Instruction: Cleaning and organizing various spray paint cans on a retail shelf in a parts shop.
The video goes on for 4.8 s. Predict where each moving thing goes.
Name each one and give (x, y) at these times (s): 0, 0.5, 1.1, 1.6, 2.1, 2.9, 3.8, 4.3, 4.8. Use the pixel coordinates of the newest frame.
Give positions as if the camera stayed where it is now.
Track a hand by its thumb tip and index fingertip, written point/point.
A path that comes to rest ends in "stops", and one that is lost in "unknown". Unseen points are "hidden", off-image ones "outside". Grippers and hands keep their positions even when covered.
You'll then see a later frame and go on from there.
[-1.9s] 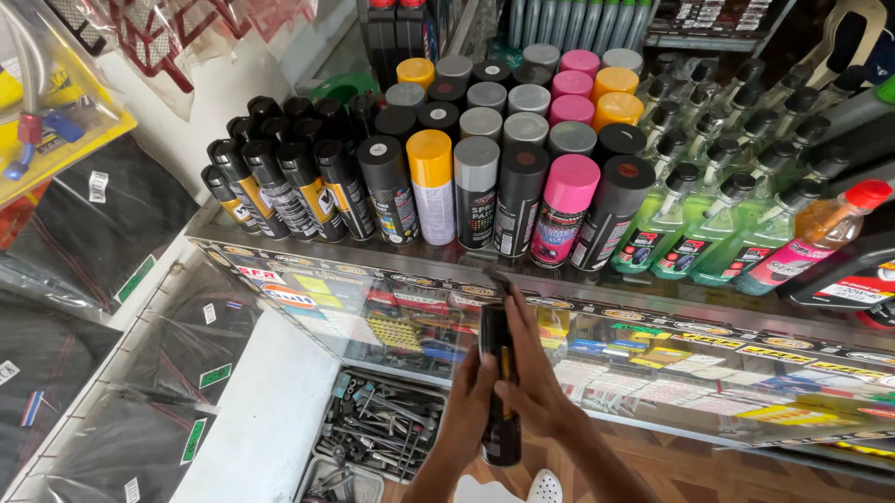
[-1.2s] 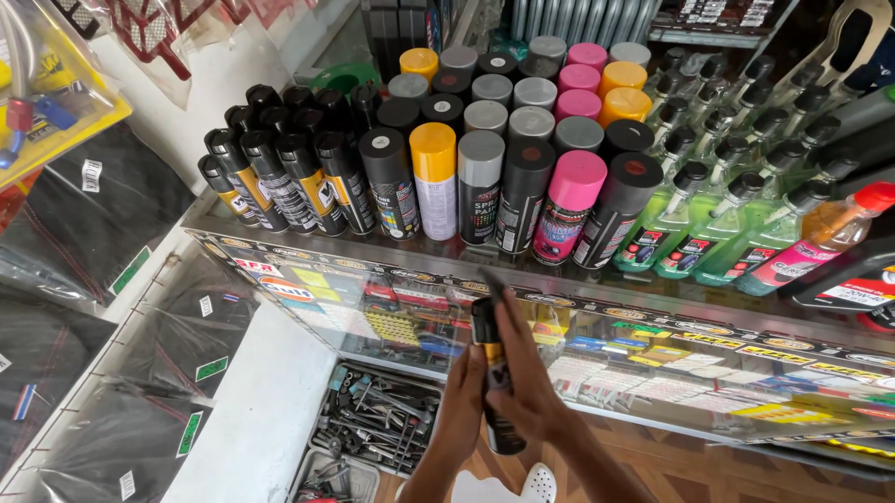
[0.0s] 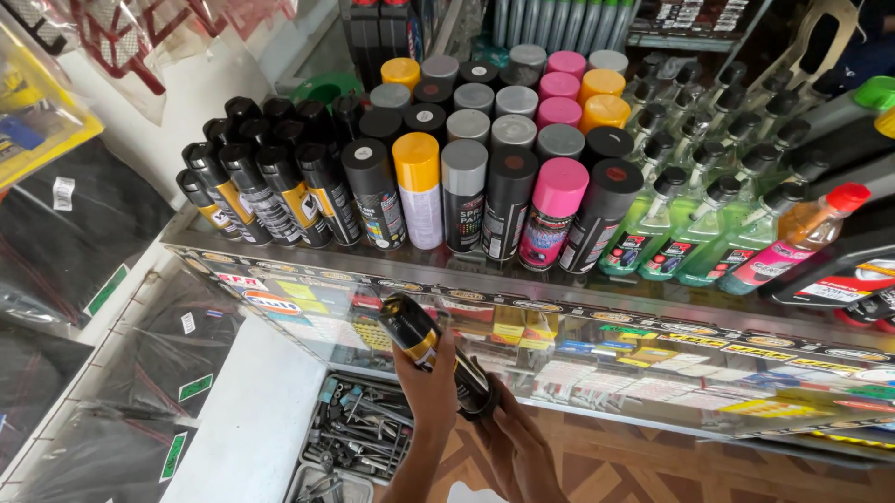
black and yellow aerosol can: (441, 359) (444, 365) (498, 405) (480, 408) (435, 399) (351, 352) (310, 29) (337, 74) (355, 132)
dark wiping cloth: (482, 408) (473, 431) (498, 330) (494, 323) (474, 342) (339, 358) outside (347, 12) (350, 93)
left hand: (449, 338)/(429, 330) (465, 358)/(439, 342) (519, 418)/(517, 388) (504, 422)/(478, 386) (440, 412)/(440, 365) (339, 399)/(284, 327) (287, 26)/outside (324, 81)/(303, 40) (317, 156)/(287, 109)
right hand: (495, 417)/(481, 379) (499, 424)/(487, 406) (524, 390)/(524, 334) (468, 425)/(480, 361) (464, 370)/(471, 334) (308, 388)/(298, 312) outside (356, 45)/(311, 24) (353, 114)/(328, 100)

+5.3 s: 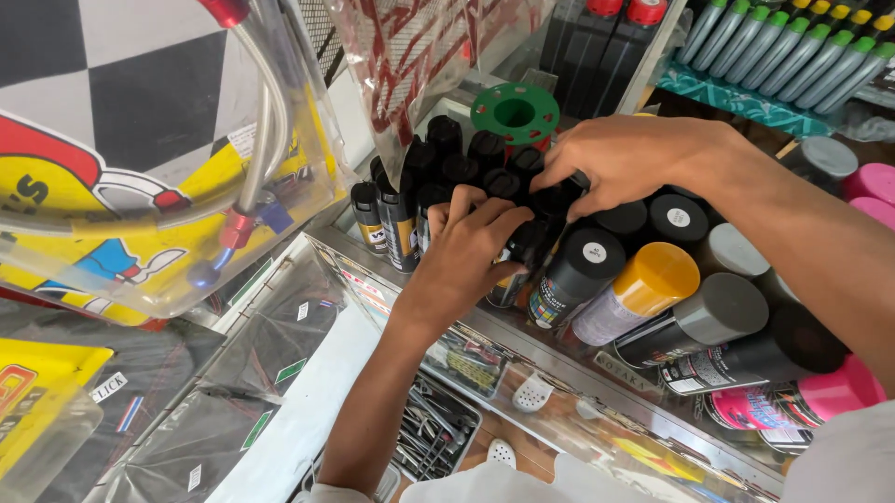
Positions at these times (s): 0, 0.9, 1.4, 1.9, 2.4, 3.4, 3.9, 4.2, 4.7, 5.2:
black and yellow aerosol can: (569, 184) (569, 184) (569, 184) (560, 169) (604, 124) outside outside outside outside outside
dark wiping cloth: (576, 183) (577, 178) hidden hidden hidden hidden hidden outside outside outside
left hand: (519, 270)/(525, 217) (524, 275)/(516, 186) (529, 281)/(526, 190) (468, 337)/(428, 346) (540, 481)/(515, 437) outside outside outside outside outside
right hand: (573, 220)/(551, 198) (573, 219)/(541, 196) (571, 222)/(538, 186) (577, 198)/(558, 153) (636, 136)/(628, 88) outside outside outside outside outside

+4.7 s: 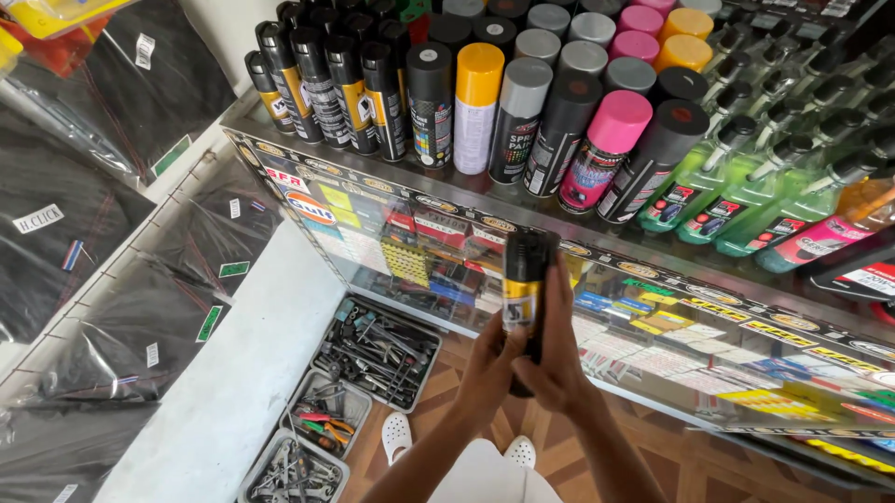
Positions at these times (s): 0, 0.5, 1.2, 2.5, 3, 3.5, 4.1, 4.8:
black and yellow aerosol can: (523, 310) (515, 305) (513, 283) (510, 282) (500, 273) (501, 275) (497, 290) (518, 296)
dark wiping cloth: (552, 251) (537, 246) hidden (538, 271) (519, 296) (518, 304) (519, 295) (521, 342)
left hand: (523, 332)/(531, 308) (504, 316)/(513, 292) (493, 299)/(507, 280) (502, 286)/(514, 269) (485, 275)/(504, 273) (482, 277)/(488, 261) (495, 284)/(504, 271) (522, 297)/(528, 299)
right hand: (518, 356)/(550, 268) (504, 350)/(519, 274) (489, 367)/(493, 293) (507, 355)/(522, 284) (500, 366)/(512, 300) (500, 378)/(509, 311) (501, 378)/(511, 306) (506, 357)/(540, 287)

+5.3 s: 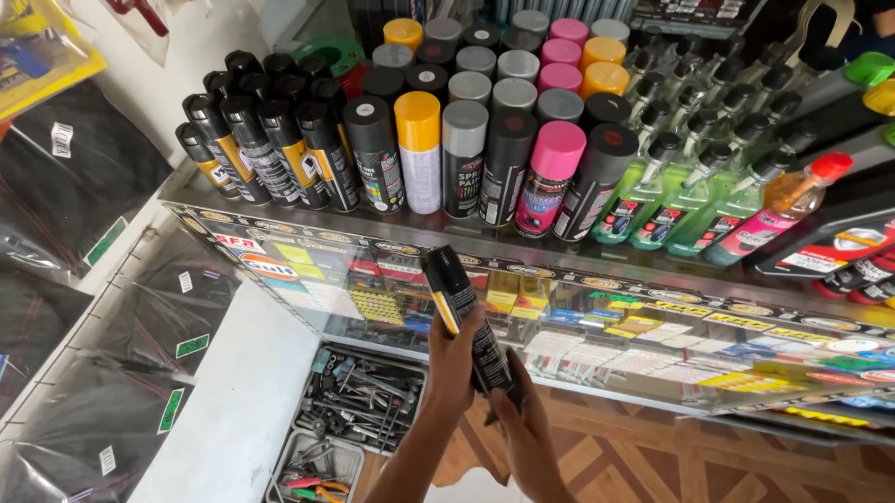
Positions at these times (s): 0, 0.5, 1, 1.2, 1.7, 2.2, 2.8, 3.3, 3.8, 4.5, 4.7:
black and yellow aerosol can: (470, 324) (469, 309) (499, 330) (516, 360) (487, 339) (481, 352) (397, 330) (344, 331) (354, 314) outside outside
dark wiping cloth: (501, 408) (511, 391) (544, 321) (514, 305) (513, 294) (496, 305) (438, 279) (317, 262) (333, 230) outside outside
left hand: (478, 316)/(476, 307) (491, 313)/(473, 288) (517, 350)/(503, 309) (533, 388)/(524, 353) (485, 379)/(474, 317) (490, 395)/(480, 332) (389, 359)/(371, 296) (317, 364)/(317, 317) (277, 340)/(339, 314) outside outside
right hand: (497, 397)/(505, 354) (516, 389)/(500, 354) (563, 339)/(558, 302) (502, 354)/(523, 269) (464, 379)/(486, 316) (485, 328)/(490, 279) (452, 291)/(441, 267) (342, 266)/(329, 275) (337, 280)/(279, 209) outside outside

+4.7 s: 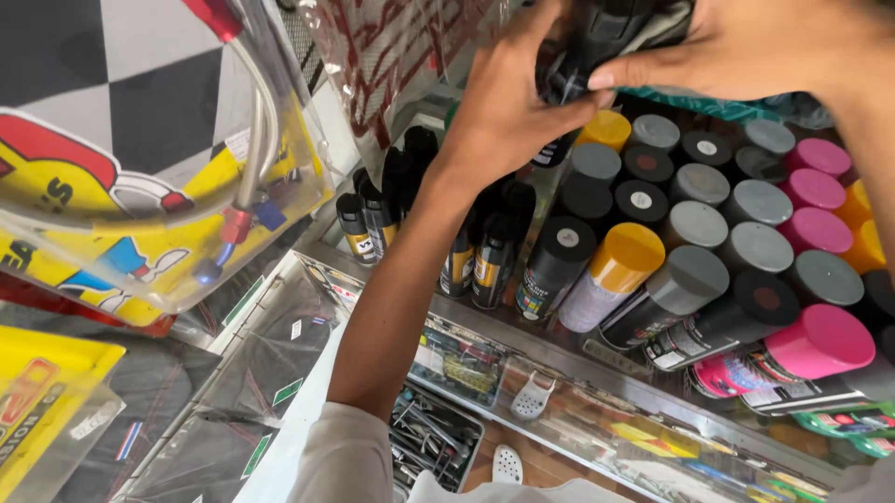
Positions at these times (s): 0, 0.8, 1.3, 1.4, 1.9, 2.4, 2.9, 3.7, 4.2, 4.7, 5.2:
black and yellow aerosol can: (580, 63) (567, 113) (545, 159) (545, 159) (540, 166) (529, 181) stops
dark wiping cloth: (668, 21) (610, 73) (566, 133) (563, 136) (555, 141) (551, 147) (554, 145) (582, 359) (574, 445) outside outside
left hand: (599, 104)/outside (566, 154)/(560, 106) (533, 154)/(513, 88) (527, 153)/(508, 93) (514, 172)/(516, 136) (484, 314)/(469, 276) (476, 357)/(467, 327) (470, 440)/(473, 423) outside (400, 497)/(400, 484) (660, 446)/(665, 435)
right hand: (617, 75)/(629, 72) (621, 110)/(568, 80) (579, 162)/(545, 142) (577, 164)/(542, 143) (564, 173)/(528, 145) (558, 180)/(531, 149) (556, 183)/(526, 150) (565, 359)/(536, 355) unknown

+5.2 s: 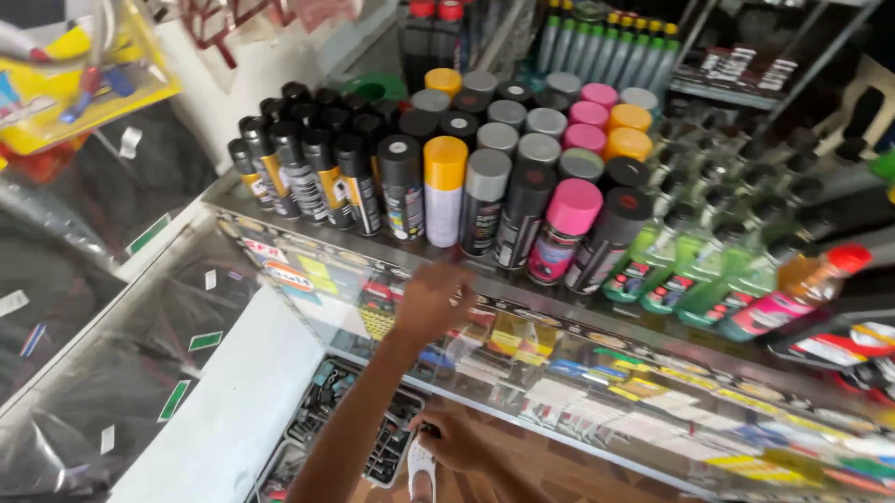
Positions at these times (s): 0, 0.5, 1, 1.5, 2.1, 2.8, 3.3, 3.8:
dark wiping cloth: (429, 430) (463, 273) hidden hidden hidden hidden (503, 334) (495, 262)
black spray paint can with white cap sticker: (401, 189) (401, 189) (404, 183) (405, 178) (400, 210) (394, 321) (420, 307) (448, 295)
left hand: (472, 298)/(470, 285) (384, 187)/(365, 123) (398, 198)/(382, 152) (397, 208)/(381, 153) (435, 221)/(393, 176) unknown
right hand: (429, 439)/(416, 433) (444, 278)/(439, 254) (383, 163)/(394, 122) (395, 183)/(397, 133) (385, 204)/(389, 148) (405, 300)/(408, 259) (477, 355)/(496, 328) (492, 284)/(508, 242)

